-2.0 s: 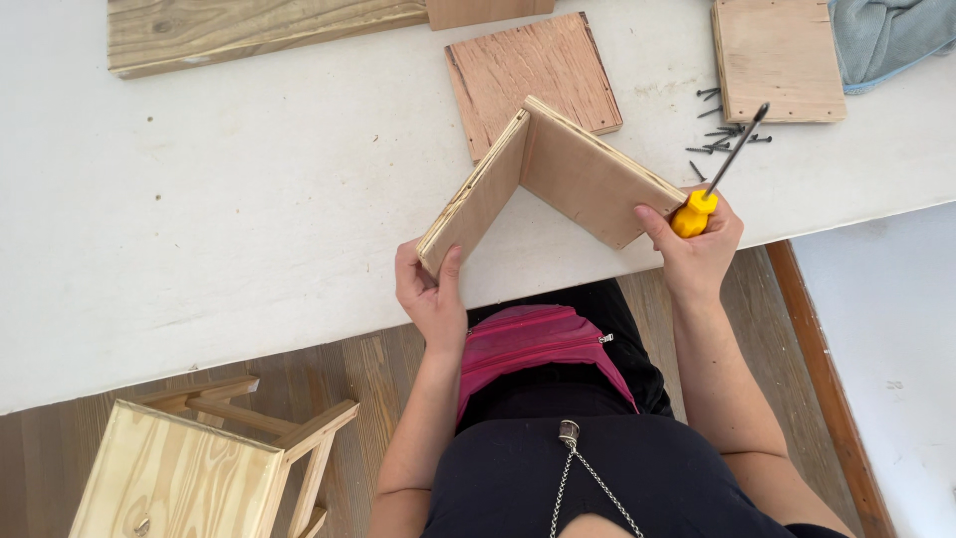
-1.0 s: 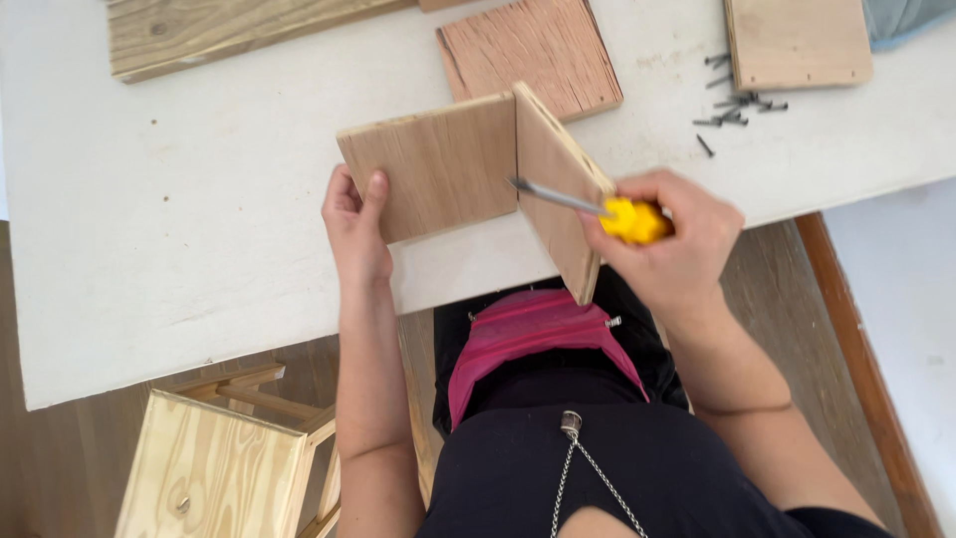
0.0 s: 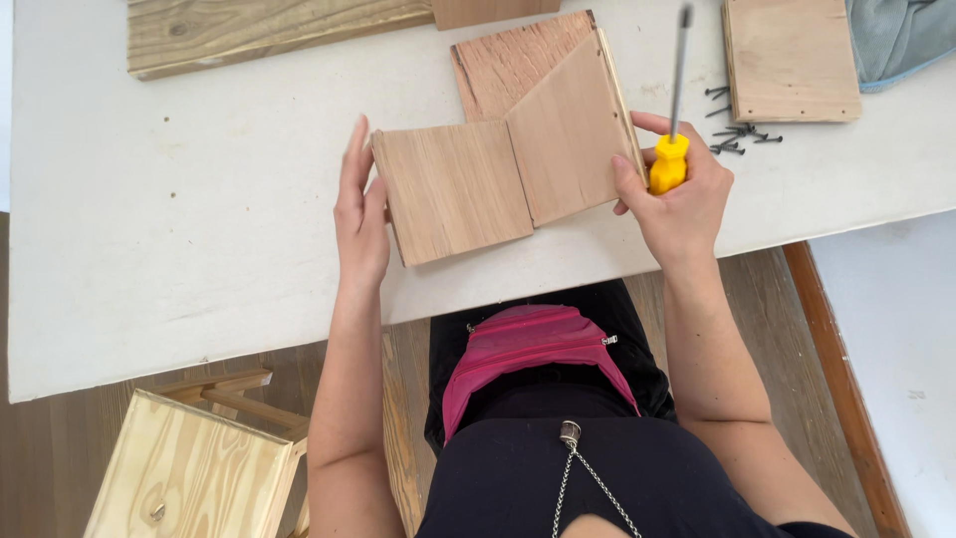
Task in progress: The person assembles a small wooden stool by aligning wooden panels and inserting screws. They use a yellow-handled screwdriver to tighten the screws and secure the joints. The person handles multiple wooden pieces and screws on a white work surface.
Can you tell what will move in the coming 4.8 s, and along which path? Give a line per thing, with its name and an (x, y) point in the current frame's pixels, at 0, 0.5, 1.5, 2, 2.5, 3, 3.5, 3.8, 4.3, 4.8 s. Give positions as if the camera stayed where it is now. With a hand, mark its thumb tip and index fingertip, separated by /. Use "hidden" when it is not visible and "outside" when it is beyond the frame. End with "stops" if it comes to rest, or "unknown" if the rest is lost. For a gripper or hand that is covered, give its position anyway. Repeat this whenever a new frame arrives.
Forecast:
L-shaped joined plywood panels: (515, 167) (532, 191) (526, 136) (580, 102) (577, 140) (582, 124) (585, 108) (587, 120) stops
yellow-handled screwdriver: (674, 131) (704, 98) (653, 131) (719, 109) (710, 156) (720, 152) (727, 135) (730, 160) (731, 163) (728, 153)
left hand: (387, 187)/(372, 131) (454, 246)/(456, 203) unknown
right hand: (613, 157)/(635, 116) (649, 133)/(649, 123) (600, 170)/(615, 171) (658, 136)/(666, 134) (650, 189)/(650, 178) (665, 174)/(676, 155) (668, 152)/(685, 136) (670, 177)/(697, 153) (668, 185)/(700, 162) (668, 178)/(696, 161)

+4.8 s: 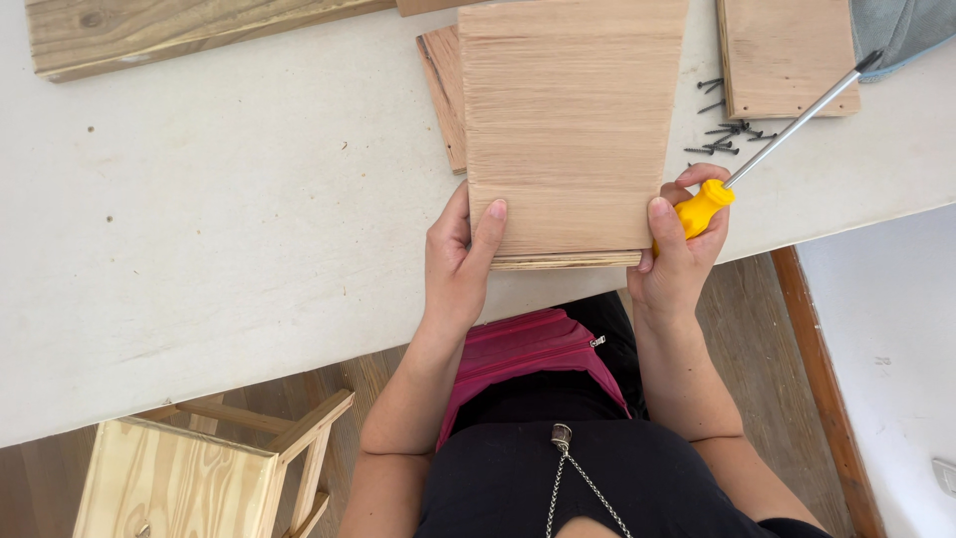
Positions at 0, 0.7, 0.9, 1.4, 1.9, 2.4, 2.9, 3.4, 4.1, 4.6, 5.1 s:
L-shaped joined plywood panels: (569, 134) (545, 129) (510, 135) (473, 143) (463, 147) (459, 153) (446, 164) (448, 164) stops
yellow-handled screwdriver: (732, 181) (715, 224) (688, 194) (629, 171) (616, 179) stops
black screw: (689, 166) (689, 166) (689, 166) (689, 166) (689, 166) (684, 181) (602, 189) (597, 195) (591, 193) (595, 186) (602, 191)
left hand: (502, 207)/(499, 161) (478, 201)/(438, 110) (459, 222)/(398, 126) (439, 219)/(390, 152) (441, 231)/(395, 164) (457, 246)/(394, 179) (472, 257)/(391, 186) (476, 268)/(387, 202) (476, 266)/(395, 196) (479, 267)/(390, 197) (488, 270)/(399, 198)
right hand: (661, 196)/(691, 174) (590, 245)/(642, 193) (577, 233)/(611, 176) (630, 198)/(640, 181) (719, 165)/(729, 156) (681, 192)/(695, 184) (601, 188)/(608, 187) (578, 204)/(602, 188) (584, 201)/(599, 197) (588, 185)/(600, 184) (608, 176)/(581, 237)

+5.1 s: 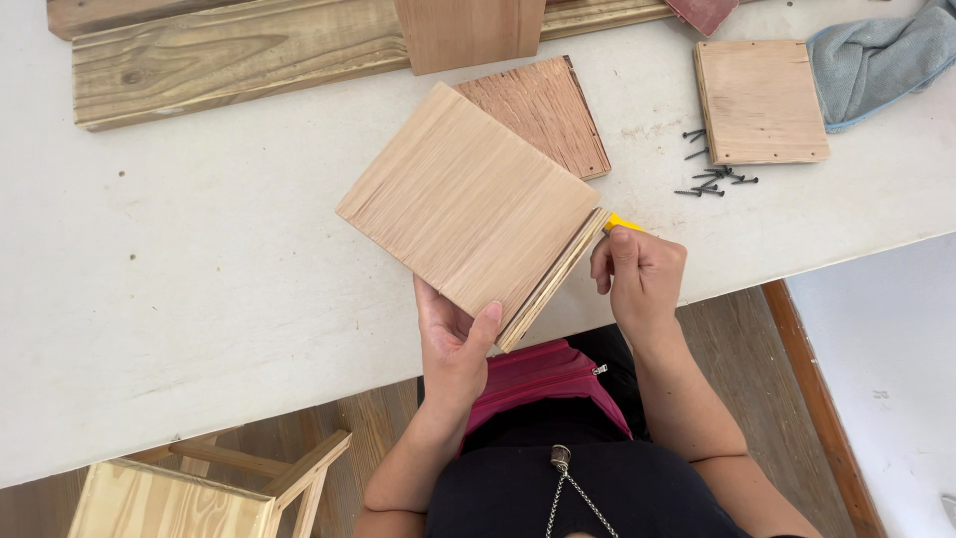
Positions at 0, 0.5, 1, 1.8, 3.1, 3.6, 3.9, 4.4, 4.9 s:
black screw: (608, 233) (599, 229) (606, 232) (608, 242) (610, 239) (616, 253) stops
left hand: (504, 305)/(419, 239) (496, 301)/(412, 238) (499, 301)/(416, 237) (502, 303)/(426, 229) (500, 305)/(426, 231) (506, 308)/(434, 230) (506, 309)/(436, 231) (508, 311)/(442, 229) (509, 312)/(452, 232)
right hand: (614, 220)/(589, 274) (592, 232)/(582, 258) (607, 225)/(582, 265) (596, 242)/(606, 258) (607, 238)/(617, 236) (601, 252)/(618, 249) (613, 249)/(613, 255) (608, 255)/(607, 257) (617, 255)/(605, 276)

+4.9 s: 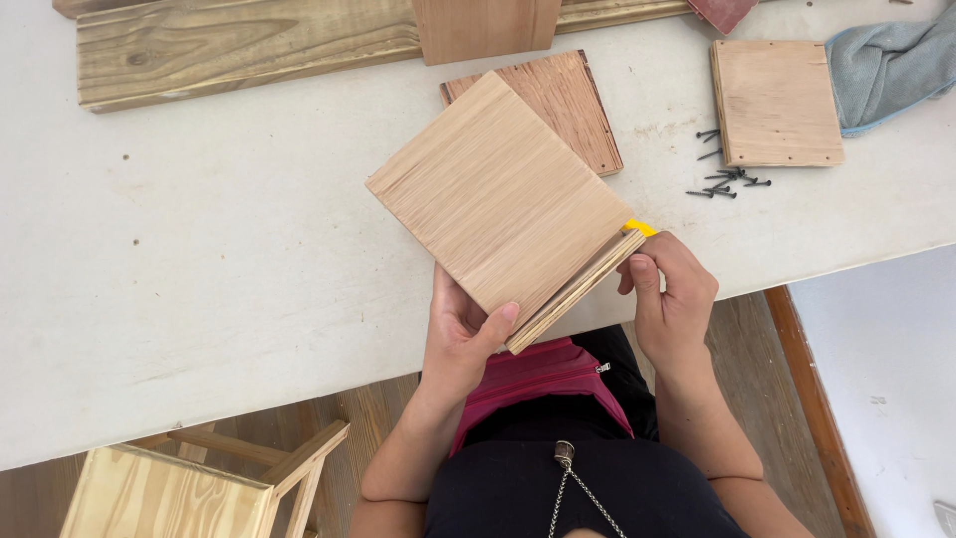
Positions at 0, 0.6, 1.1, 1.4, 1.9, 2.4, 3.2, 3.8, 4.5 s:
black screw: (633, 254) (631, 246) (632, 240) (638, 245) (634, 243) (633, 245) (632, 241) (632, 240) (635, 234)
left hand: (520, 306)/(463, 224) (512, 301)/(456, 221) (489, 281)/(449, 219) (494, 289)/(453, 220) (490, 287)/(449, 217) (492, 291)/(449, 222) (490, 288)/(452, 219) (485, 290)/(447, 221) (493, 292)/(452, 226)
right hand: (631, 251)/(617, 272) (623, 254)/(630, 270) (620, 249)/(641, 236) (630, 244)/(644, 212) (630, 242)/(641, 208) (632, 242)/(647, 238) (628, 243)/(645, 239) (627, 246)/(643, 240) (632, 229)/(641, 232)

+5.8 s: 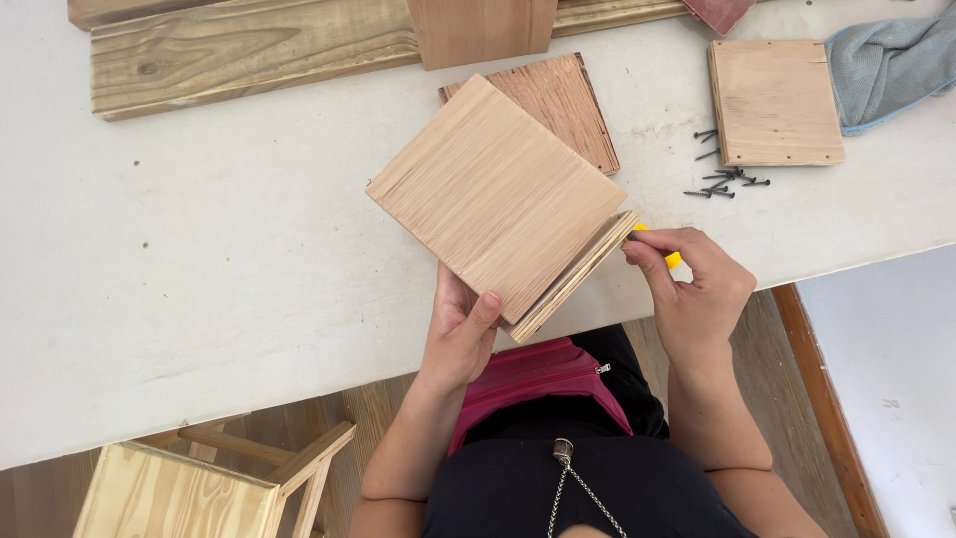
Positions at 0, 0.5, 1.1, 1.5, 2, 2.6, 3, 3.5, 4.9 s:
black screw: (632, 236) (624, 221) (623, 222) (624, 222) (630, 230) (631, 230) (633, 230) (635, 234) (620, 214)
left hand: (496, 289)/(456, 223) (507, 300)/(453, 240) (509, 302)/(454, 241) (511, 306)/(456, 240) (510, 307)/(455, 242) (513, 309)/(460, 242) (513, 307)/(455, 240) (502, 299)/(449, 240) (496, 294)/(444, 236)
right hand: (627, 242)/(635, 235) (614, 221)/(626, 216) (609, 228)/(626, 220) (620, 228)/(619, 223) (625, 226)/(615, 248) (626, 228)/(615, 256) (635, 223)/(618, 250) (622, 240)/(635, 236) (617, 218)/(619, 224)

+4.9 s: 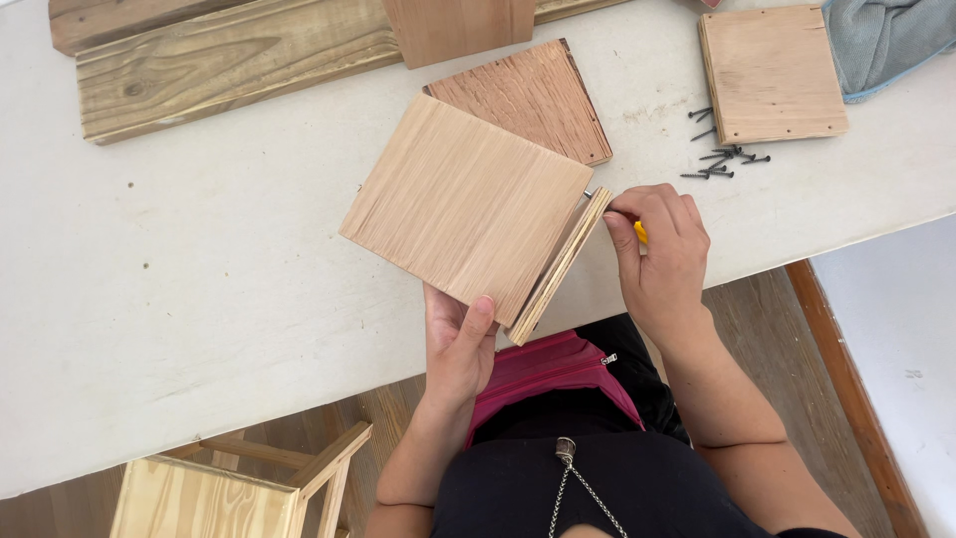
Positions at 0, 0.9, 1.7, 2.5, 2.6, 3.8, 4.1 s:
left hand: (489, 299)/(435, 242) (485, 296)/(430, 245) (479, 295)/(432, 239) (480, 294)/(434, 240) (479, 294)/(432, 241) (472, 304)/(427, 246) (459, 295)/(432, 242)
right hand: (607, 214)/(610, 220) (601, 208)/(598, 215) (586, 206)/(594, 205) (596, 200)/(598, 208) (596, 200)/(597, 208) (598, 210)/(596, 231) (598, 216)/(596, 236)

